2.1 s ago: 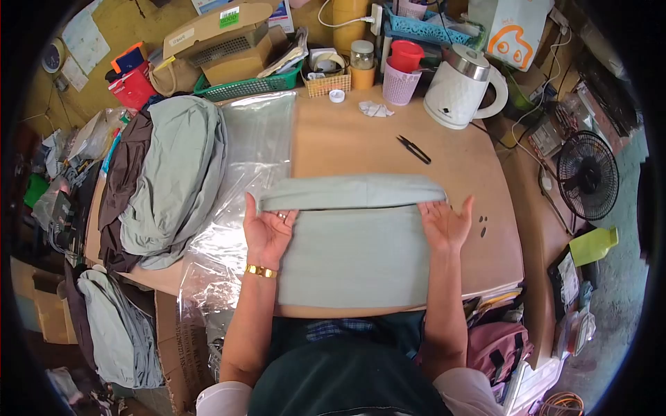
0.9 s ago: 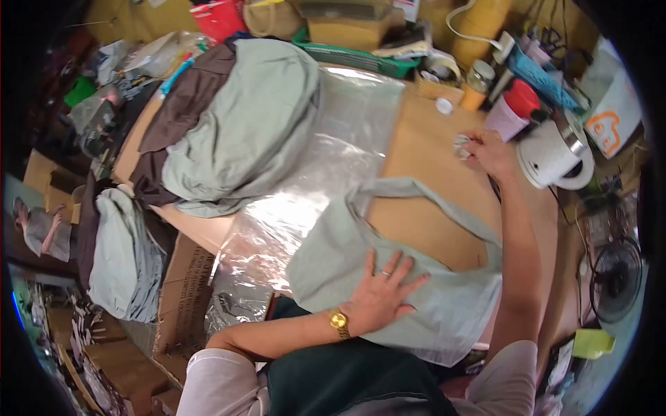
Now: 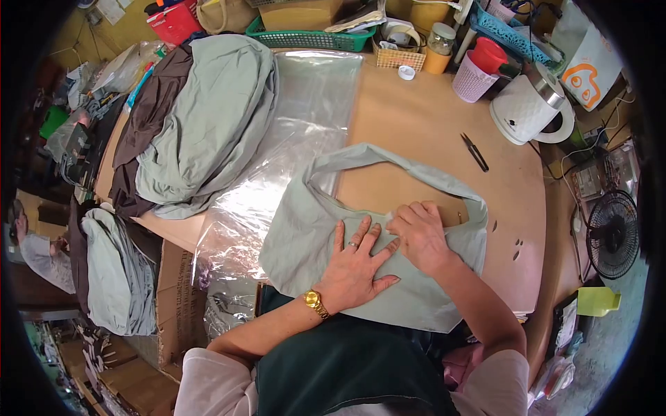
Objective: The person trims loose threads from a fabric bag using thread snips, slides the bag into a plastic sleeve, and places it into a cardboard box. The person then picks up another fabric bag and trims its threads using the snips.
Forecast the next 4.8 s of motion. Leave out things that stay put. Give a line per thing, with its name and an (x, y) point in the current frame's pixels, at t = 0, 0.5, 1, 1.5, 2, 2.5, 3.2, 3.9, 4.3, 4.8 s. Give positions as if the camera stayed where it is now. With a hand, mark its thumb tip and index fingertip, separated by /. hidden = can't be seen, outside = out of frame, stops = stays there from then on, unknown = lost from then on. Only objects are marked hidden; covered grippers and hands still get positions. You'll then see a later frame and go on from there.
pale green fabric shoulder bag: (375, 258) (373, 256) (373, 257) (370, 260) (371, 260) (374, 262) (378, 260) (374, 271) (374, 273) (375, 279)
small white cloth scrap: (390, 218) (398, 216) (398, 219) (397, 221) (397, 223) (410, 221) (428, 217) hidden hidden (353, 187)
left hand: (395, 280)/(394, 244) (397, 280)/(397, 243) (394, 279)/(396, 241) (393, 282)/(395, 244) (393, 284)/(395, 247) (393, 284)/(394, 247) (389, 260)/(394, 231) (378, 283)/(383, 253) (376, 285)/(385, 255) (380, 279)/(390, 249)
right hand: (396, 234)/(394, 230) (406, 232)/(402, 226) (388, 231)/(388, 223) (400, 238)/(399, 231) (402, 241)/(401, 234) (388, 236)/(389, 226) (427, 210)/(429, 208) (398, 246)/(395, 247) (400, 248)/(400, 248) (361, 169)/(360, 168)

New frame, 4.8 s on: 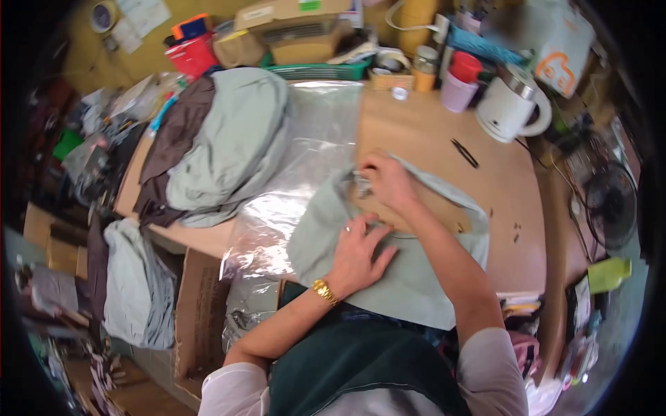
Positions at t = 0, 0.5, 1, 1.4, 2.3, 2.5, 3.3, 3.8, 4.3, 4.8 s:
pale green fabric shoulder bag: (387, 260) (413, 267) (413, 268) (410, 264) (407, 262) (407, 259) (408, 262) stops
small white cloth scrap: (362, 185) (387, 186) (400, 198) (408, 206) (417, 194) stops
left hand: (391, 260)/(397, 232) (374, 234)/(383, 204) (370, 226)/(360, 198) (373, 229)/(375, 200) (368, 235)/(370, 203) (368, 229)/(368, 194) (368, 225)/(369, 204) (371, 221)/(365, 201) (367, 217)/(370, 206) (379, 228)/(372, 223)
right hand: (367, 171)/(366, 170) (395, 176)/(395, 172) (379, 202)/(379, 202) (411, 195)/(409, 192) (394, 211)/(396, 212) (384, 217)/(386, 218) (392, 209)/(393, 213) (382, 218)/(387, 214) (386, 213)/(388, 215) (384, 211)/(392, 206)

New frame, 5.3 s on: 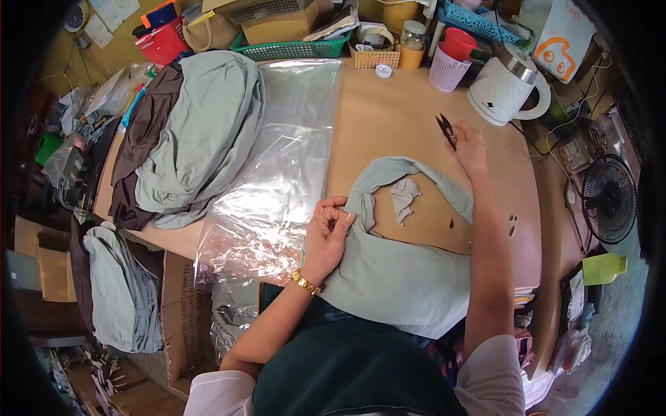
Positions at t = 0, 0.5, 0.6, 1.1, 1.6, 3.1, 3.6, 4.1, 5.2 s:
pale green fabric shoulder bag: (393, 264) (397, 263) (397, 263) (402, 262) (405, 260) (391, 231) (410, 223) (414, 224) (409, 221)
small white cloth scrap: (404, 198) (404, 198) (404, 198) (404, 198) (406, 201) (369, 113) stops
black thread snips: (447, 131) (378, 218) (377, 218) (443, 151) (450, 142) (450, 142) (389, 113) stops
left hand: (353, 215)/(348, 223) (355, 216)/(350, 222) (354, 216)/(349, 221) (355, 232)/(343, 223) (347, 207)/(351, 180) (369, 229)/(362, 185) (403, 269)/(403, 222) (324, 254)/(338, 240) (314, 254)/(322, 249)
right hand: (451, 131)/(451, 131) (376, 229)/(379, 214) (376, 228)/(379, 215) (439, 158)/(440, 145) (404, 201)/(399, 192) (428, 244)/(431, 205) (401, 117)/(410, 96) (481, 270)/(486, 257) (486, 268)/(487, 268)

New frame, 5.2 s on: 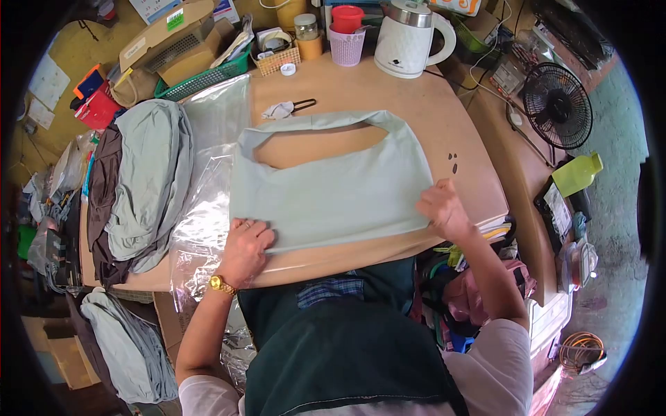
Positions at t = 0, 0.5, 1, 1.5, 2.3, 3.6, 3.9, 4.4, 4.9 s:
pale green fabric shoulder bag: (333, 190) (336, 194) (327, 190) (332, 209) (369, 204) (339, 185) (343, 193) (335, 189) (325, 191)
left hand: (262, 249)/(265, 242) (260, 251)/(260, 252) (318, 231)/(310, 196) (273, 245)/(263, 214) (413, 154)/(398, 151) (305, 211)/(290, 176) (335, 247)/(323, 209) (267, 215)/(259, 185) (273, 255)/(272, 253)
right hand: (433, 210)/(432, 209) (446, 207)/(448, 204) (379, 209)/(386, 179) (424, 212)/(439, 184) (447, 219)/(447, 227) (378, 192)/(378, 157) (331, 115)/(334, 98) (367, 195)/(369, 158) (365, 193)/(366, 156)

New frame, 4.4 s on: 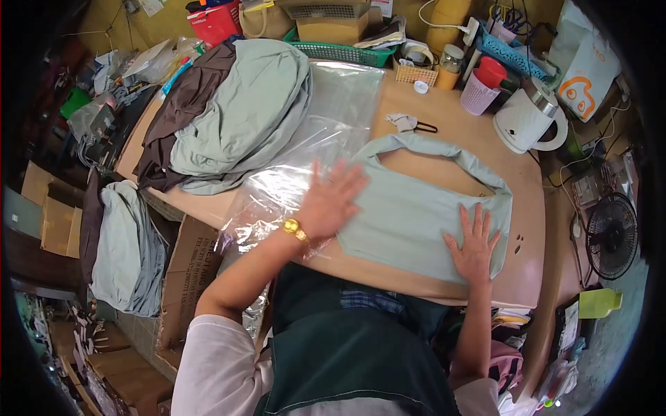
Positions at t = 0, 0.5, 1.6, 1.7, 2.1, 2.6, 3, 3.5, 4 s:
clear plastic sleeve: (307, 156) (307, 156) (317, 161) (318, 158) (315, 160) (312, 159) (311, 161) (268, 212) (137, 360)
left hand: (357, 208)/(364, 178) (348, 248)/(350, 246) (292, 209)/(286, 172) (299, 223)/(295, 187) (255, 202)/(252, 205) (249, 226)/(239, 215) (237, 230)/(238, 233) (186, 295)/(195, 305) (72, 364)/(71, 356)
right hand: (447, 236)/(465, 207) (445, 233)/(462, 203) (274, 219)/(275, 214) (273, 263)/(271, 259) (277, 249)/(269, 232) (251, 223)/(249, 219) (251, 220)/(242, 198) (249, 210)/(255, 181) (219, 269)/(220, 240)

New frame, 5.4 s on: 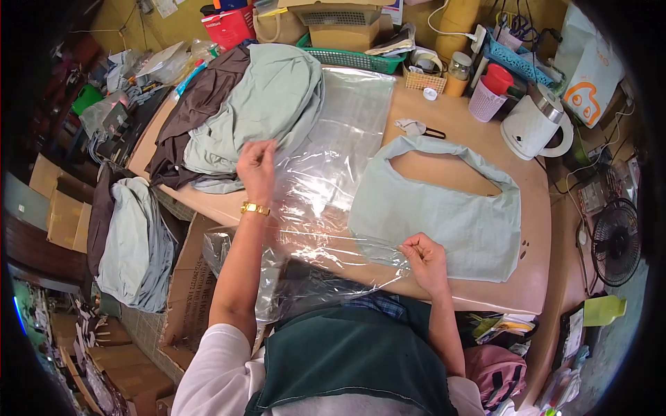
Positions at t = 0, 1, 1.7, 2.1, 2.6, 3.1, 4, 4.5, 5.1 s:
clear plastic sleeve: (307, 255) (306, 248) (288, 267) (283, 280) (293, 277) (304, 269) (338, 271) (340, 273) (317, 272)
left hand: (276, 145)/(274, 142) (250, 137)/(248, 137) (262, 168)/(263, 159) (196, 219)/(187, 227) (251, 157)/(248, 151) (361, 257)/(368, 233) (417, 245)/(410, 240) (417, 262)/(412, 252) (416, 232)/(397, 249)
right hand: (402, 245)/(405, 249) (401, 248)/(405, 250) (387, 266)/(389, 262) (389, 264)/(391, 262) (401, 263)/(401, 269) (405, 255)/(422, 243) (428, 246)/(444, 228) (427, 247)/(427, 252) (404, 253)/(411, 263)

